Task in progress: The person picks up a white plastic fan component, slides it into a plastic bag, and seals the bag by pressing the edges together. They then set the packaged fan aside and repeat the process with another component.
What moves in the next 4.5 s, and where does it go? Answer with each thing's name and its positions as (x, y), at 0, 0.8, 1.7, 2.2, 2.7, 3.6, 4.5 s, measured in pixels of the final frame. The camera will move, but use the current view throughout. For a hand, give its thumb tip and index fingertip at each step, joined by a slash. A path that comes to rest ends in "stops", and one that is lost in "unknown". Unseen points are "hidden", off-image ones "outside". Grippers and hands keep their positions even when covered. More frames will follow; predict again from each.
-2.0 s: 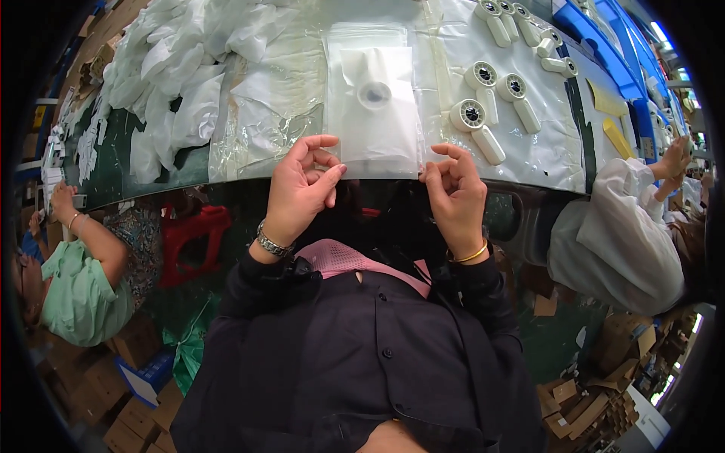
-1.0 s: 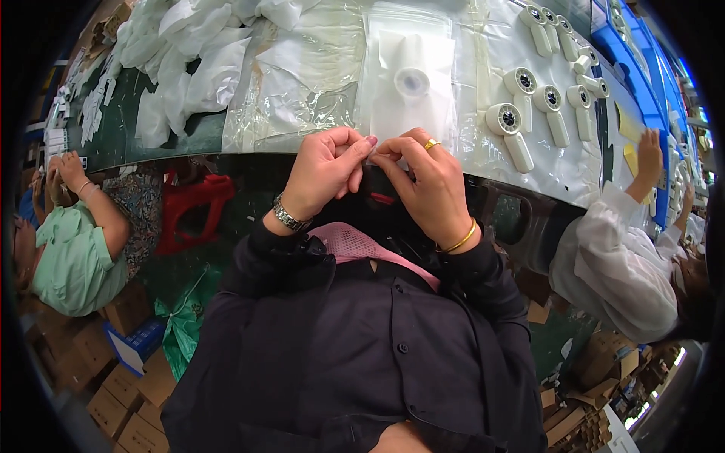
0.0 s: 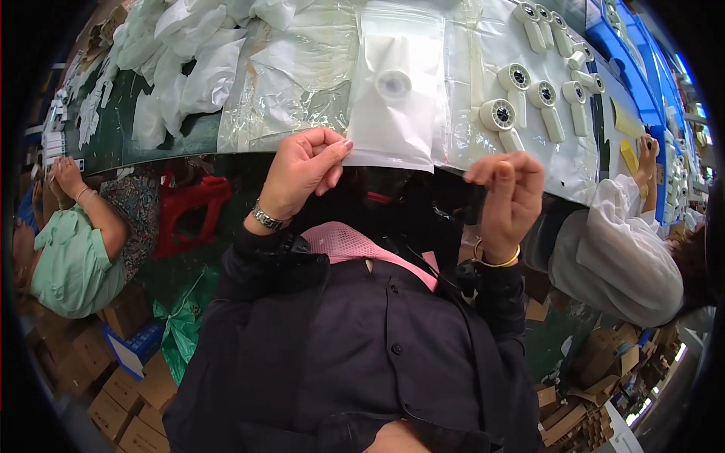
white fan in a frosted plastic bag: (393, 93) (387, 95) (391, 93) (391, 95) (393, 98) (409, 111) (211, 73)
left hand: (347, 140)/(348, 154) (331, 159)/(354, 133) (363, 113)/(358, 111) (363, 88)/(355, 100) (365, 78)/(337, 67) (406, 126)/(379, 92) (214, 81)/(185, 64)
right hand: (494, 169)/(492, 160) (432, 155)/(424, 138) (426, 119)/(432, 121) (417, 108)/(425, 122) (431, 114)/(440, 100) (446, 114)/(443, 92) (452, 116)/(448, 103)

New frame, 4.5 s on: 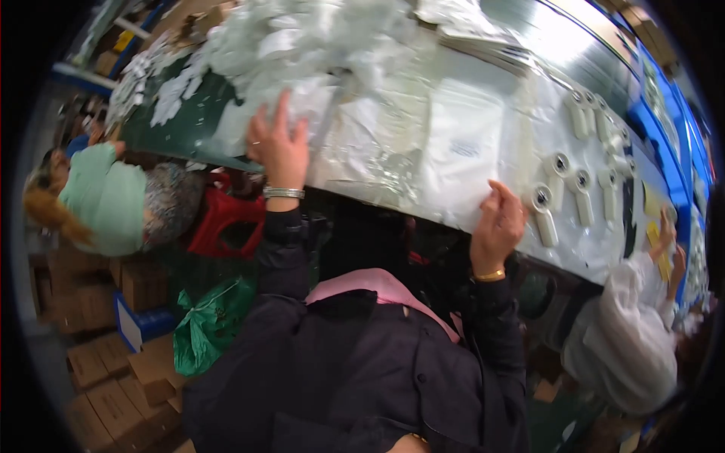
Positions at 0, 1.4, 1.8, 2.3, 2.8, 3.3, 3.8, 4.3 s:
white handheld fan: (543, 212) (521, 215) (520, 221) (474, 212) (459, 225) (458, 219) (452, 184) (459, 161)
frosted plastic bag: (462, 153) (462, 153) (467, 163) (469, 162) (463, 158) (467, 161) (467, 161) (475, 161)
left hand: (295, 117)/(273, 94) (432, 218)/(439, 209) (435, 206)/(442, 193) (437, 206)/(450, 189) (441, 186)/(439, 183) (443, 185)/(441, 180) (444, 190)/(442, 184) (454, 199)/(461, 172)
right hand: (495, 192)/(493, 181) (494, 215)/(524, 202) (499, 228)/(525, 209) (456, 240)/(478, 207) (456, 255)/(460, 223) (456, 251)/(459, 218) (449, 212)/(469, 188) (480, 201)/(494, 184)

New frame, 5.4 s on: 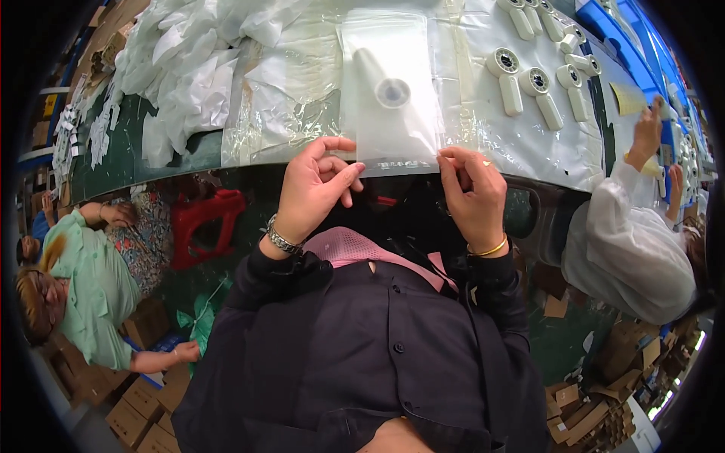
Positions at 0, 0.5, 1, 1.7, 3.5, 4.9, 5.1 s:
white handheld fan: (384, 83) (385, 84) (385, 85) (386, 84) (385, 96) (326, 78) (262, 84)
frosted plastic bag: (391, 96) (391, 97) (390, 97) (390, 96) (388, 90) (327, 74) (263, 79)
left hand: (360, 163)/(356, 150) (359, 154)/(362, 168) (363, 155)/(367, 168) (363, 151)/(367, 164) (364, 103)/(354, 112) (341, 104)/(321, 73) (282, 104)/(260, 80)
right hand: (443, 159)/(443, 152) (381, 168)/(384, 161) (372, 169)/(379, 159) (379, 170)/(391, 164) (423, 108)/(430, 115) (440, 110)/(444, 106) (440, 110)/(443, 106)

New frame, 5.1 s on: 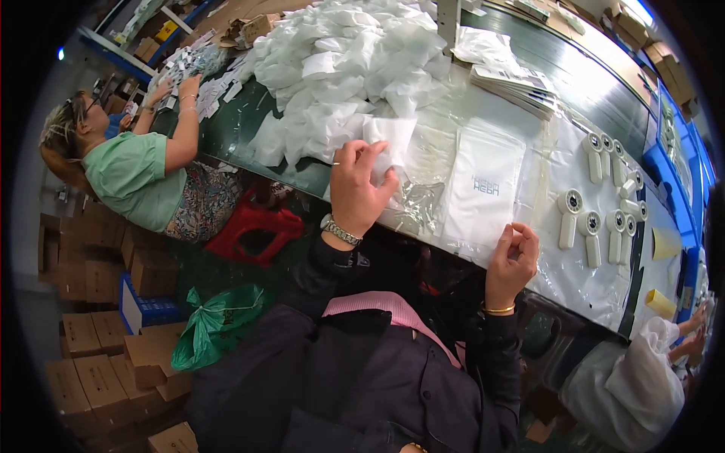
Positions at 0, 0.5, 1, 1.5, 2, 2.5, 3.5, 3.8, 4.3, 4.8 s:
white handheld fan: (386, 149) (339, 132) (330, 131) stops
frosted plastic bag: (389, 146) (341, 131) (330, 131) stops
white handheld fan: (569, 214) (569, 214) (569, 214) (573, 219) (556, 238) (550, 245) (493, 245) (490, 249) (491, 249) (485, 262)
left hand: (393, 173)/(386, 145) (336, 148)/(329, 116) (393, 173)/(393, 156) (466, 224)/(457, 216) (472, 245)/(468, 230) (469, 243)/(466, 229) (462, 240)/(461, 230) (467, 235)/(459, 227) (468, 237)/(460, 232) (467, 216)/(462, 214)
right hand: (509, 228)/(513, 225) (506, 231)/(509, 227) (512, 233)/(516, 227) (569, 240)/(582, 227) (544, 243)/(557, 225) (538, 257)/(558, 236) (475, 267)/(503, 249) (472, 271)/(503, 254) (472, 272)/(505, 257) (473, 285)/(500, 263)

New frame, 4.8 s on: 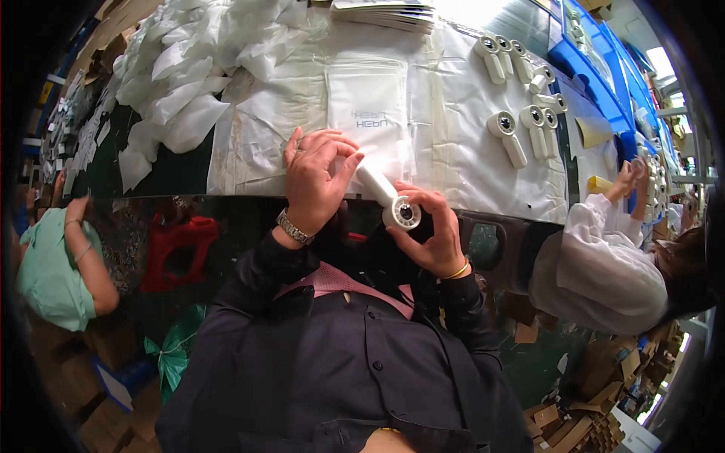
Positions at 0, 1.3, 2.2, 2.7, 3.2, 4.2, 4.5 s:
white handheld fan: (391, 199) (369, 168) (365, 140) (362, 124) (347, 135) (362, 113) (360, 122)
frosted plastic bag: (369, 127) (362, 128) (365, 122) (366, 111) (349, 125) (363, 127) (363, 139)
left hand: (357, 158)/(352, 157) (352, 169)/(343, 169) (348, 154)/(354, 122) (346, 130)/(355, 105) (321, 147)/(329, 116) (325, 162)/(321, 159) (337, 193)/(336, 204)
right hand: (389, 225)/(409, 194) (359, 189)/(380, 159) (369, 168)/(378, 148) (372, 166)/(381, 147) (377, 166)/(379, 156) (385, 173)/(393, 154) (403, 183)/(413, 164)

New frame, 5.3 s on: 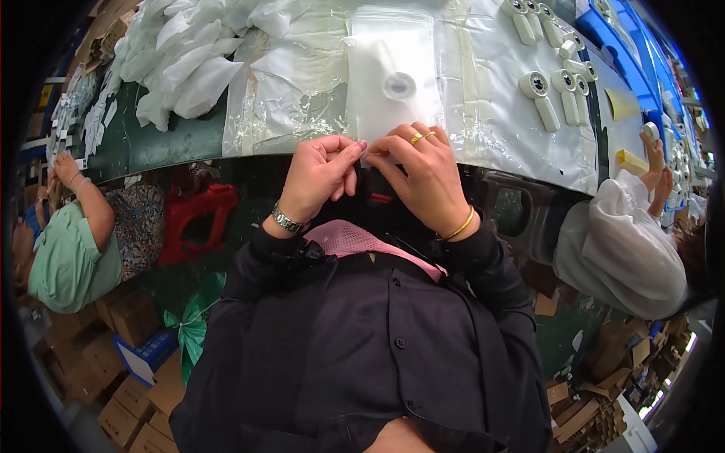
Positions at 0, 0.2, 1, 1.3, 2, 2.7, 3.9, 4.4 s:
white handheld fan: (394, 77) (393, 78) (388, 86) (384, 84) (382, 88) (383, 98) (379, 86) (142, 152)
frosted plastic bag: (395, 93) (394, 92) (387, 100) (382, 100) (388, 90) (385, 93) (380, 82) (141, 150)
left hand: (360, 144)/(363, 157) (361, 145)/(364, 159) (339, 143)/(344, 155) (321, 150)/(323, 144) (351, 135)/(358, 126) (358, 97)/(352, 102) (388, 105)/(365, 71) (156, 138)/(139, 155)
right hand: (373, 159)/(381, 151) (370, 158)/(379, 152) (491, 152)/(489, 148) (484, 157)/(491, 153) (411, 141)/(407, 130) (413, 102)/(419, 103) (436, 104)/(439, 94) (434, 107)/(436, 98)

